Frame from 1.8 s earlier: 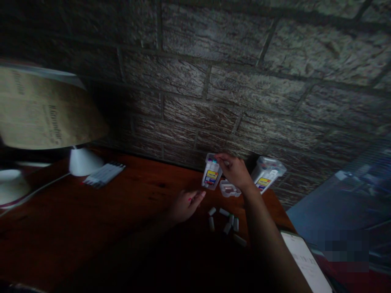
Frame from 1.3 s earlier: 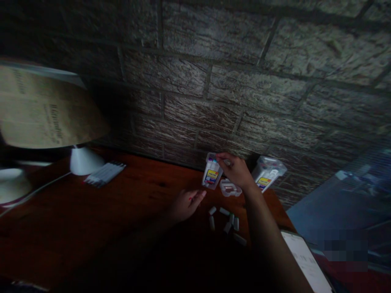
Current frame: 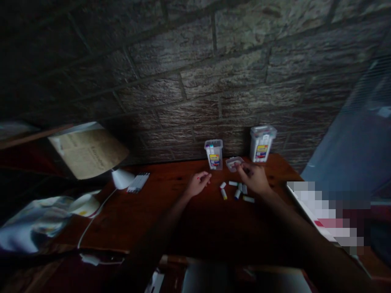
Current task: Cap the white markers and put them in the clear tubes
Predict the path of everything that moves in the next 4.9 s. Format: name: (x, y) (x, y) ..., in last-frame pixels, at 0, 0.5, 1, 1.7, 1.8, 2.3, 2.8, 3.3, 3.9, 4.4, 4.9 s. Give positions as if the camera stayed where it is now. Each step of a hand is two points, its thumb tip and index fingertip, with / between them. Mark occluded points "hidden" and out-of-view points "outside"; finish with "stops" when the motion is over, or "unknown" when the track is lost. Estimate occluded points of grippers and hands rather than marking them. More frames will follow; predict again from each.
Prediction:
white marker with grey tip: hidden hidden (169, 180) (213, 180) stops
left hand: (210, 175)/(210, 180) (155, 177)/(150, 177) (171, 177)/(170, 180) (213, 179)/(212, 175) (214, 180)/(213, 176) (213, 179)/(213, 176) stops
right hand: (236, 166)/(242, 177) (239, 164)/(244, 175) (237, 167)/(239, 176) (225, 187)/(219, 185) (225, 187)/(221, 187) (225, 187)/(222, 187) (237, 179)/(240, 173) (245, 172)/(248, 166) (226, 183)/(224, 183) (226, 187)/(223, 185) (237, 175)/(234, 176)

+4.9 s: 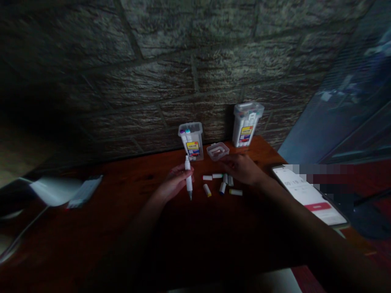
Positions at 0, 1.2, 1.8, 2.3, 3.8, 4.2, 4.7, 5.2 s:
white marker with grey tip: (189, 177) (193, 178) (194, 177) (193, 177) (193, 178) (194, 179) (195, 188) (200, 185)
left hand: (191, 172)/(191, 170) (194, 176)/(193, 169) (195, 176)/(194, 171) (194, 176)/(195, 170) (194, 176)/(194, 170) (195, 177)/(194, 171) (200, 191)/(198, 181) (200, 184)/(202, 181)
right hand: (220, 165)/(217, 166) (216, 174)/(213, 175) (222, 167)/(222, 173) (222, 175)/(219, 175) (223, 177)/(223, 174) (217, 173)/(217, 173) (199, 186)/(198, 181) (203, 182)/(201, 179)

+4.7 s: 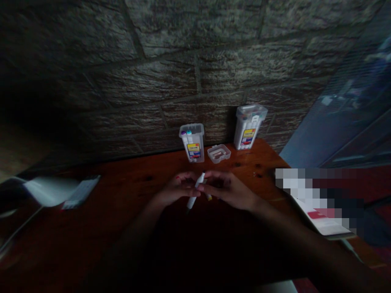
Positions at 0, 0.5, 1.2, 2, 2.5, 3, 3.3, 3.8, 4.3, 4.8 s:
white marker with grey tip: (195, 192) (201, 189) (203, 184) (201, 189) (201, 186) (198, 184) (196, 181) (194, 182) (195, 182) (198, 186)
white cap with yellow end: (238, 197) (238, 197) (238, 197) (238, 197) (238, 197) (238, 197) (238, 197) (235, 195) (224, 178) (220, 162)
left hand: (201, 195)/(199, 184) (200, 187)/(202, 185) (201, 190)/(204, 186) (199, 196)/(202, 191) (199, 194)/(202, 190) (199, 191)/(200, 186) (199, 188)/(199, 180) (200, 187)/(198, 179) (198, 186)/(199, 180) (200, 191)/(201, 184)
right hand: (200, 190)/(199, 185) (205, 187)/(202, 183) (207, 178)/(204, 168) (205, 187)/(201, 181) (205, 185)/(200, 181) (213, 171)/(208, 167) (227, 184)/(222, 181) (236, 202)/(232, 197) (223, 181)/(220, 173) (220, 163)/(220, 158)

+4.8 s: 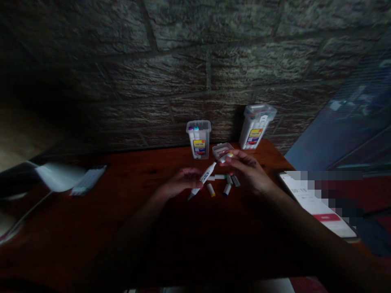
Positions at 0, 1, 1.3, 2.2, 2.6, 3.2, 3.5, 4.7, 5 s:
white marker with grey tip: (203, 180) (207, 181) (207, 181) (207, 181) (207, 180) (206, 181) (207, 178) (212, 175) (213, 173)
white cap with yellow end: (227, 157) (220, 164) (219, 165) (218, 165) (220, 167) (219, 167) (220, 164) (219, 158) (219, 156)
right hand: (227, 158)/(227, 154) (220, 170)/(218, 162) (218, 173)/(215, 167) (216, 177)/(213, 169) (216, 180)/(210, 159) (217, 172)/(213, 167) (215, 178)/(211, 162) (216, 171)/(219, 153) (216, 174)/(218, 150)

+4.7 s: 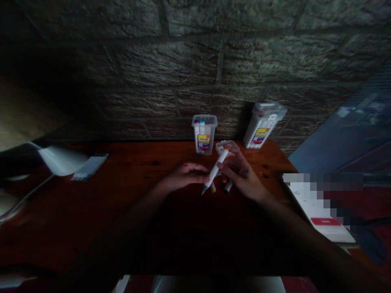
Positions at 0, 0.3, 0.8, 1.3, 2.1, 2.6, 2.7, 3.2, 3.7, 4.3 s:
white marker with grey tip: (214, 173) (216, 171) (231, 169) (245, 169) (248, 175) (247, 177) (247, 177) (237, 172) stops
white cap with yellow end: (223, 156) (223, 155) (235, 153) (250, 152) (256, 157) (256, 160) (256, 160) (241, 155) (245, 154) (241, 155)
left hand: (211, 182)/(212, 177) (211, 179)/(212, 177) (210, 171)/(211, 175) stops
right hand: (219, 169)/(223, 151) (219, 172)/(222, 148) (234, 160)/(235, 145) (262, 138)/(240, 149) (256, 147)/(244, 154) (255, 148)/(248, 156) (255, 147)/(248, 157) (244, 146)/(238, 157) (248, 143)/(240, 153) (243, 145)/(237, 155)

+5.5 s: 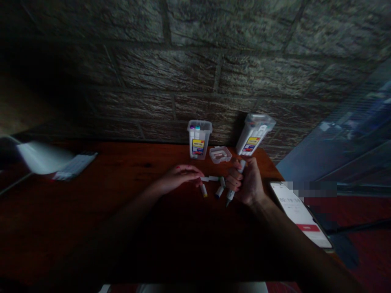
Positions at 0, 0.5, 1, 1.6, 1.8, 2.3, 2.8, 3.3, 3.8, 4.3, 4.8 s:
white marker with grey tip: (236, 182) (236, 183) (235, 181) (233, 177) (233, 179) (236, 180) (235, 183) (234, 185) (223, 179) (213, 185) (208, 184)
white cap with yellow end: (241, 166) (244, 166) (242, 166) (236, 159) (236, 162) (242, 164) (241, 167) (241, 168) (232, 163) (222, 168) (218, 169)
left hand: (201, 175)/(203, 177) (201, 175)/(203, 177) (200, 177)/(203, 177) (200, 177)/(203, 177) (200, 177)/(203, 177) (200, 177)/(202, 176) (200, 176)/(203, 177) (200, 177)/(202, 177) (203, 177)/(206, 179) (211, 189)/(216, 191) (204, 187)/(212, 185)
right hand: (240, 156)/(242, 169) (243, 154)/(244, 170) (243, 153)/(241, 167) (238, 150)/(232, 160) (242, 149)/(232, 162) (244, 154)/(242, 168) (239, 156)/(237, 168) (239, 157)/(238, 168) (238, 154)/(231, 162) (229, 158)/(219, 163) (224, 162)/(220, 159)

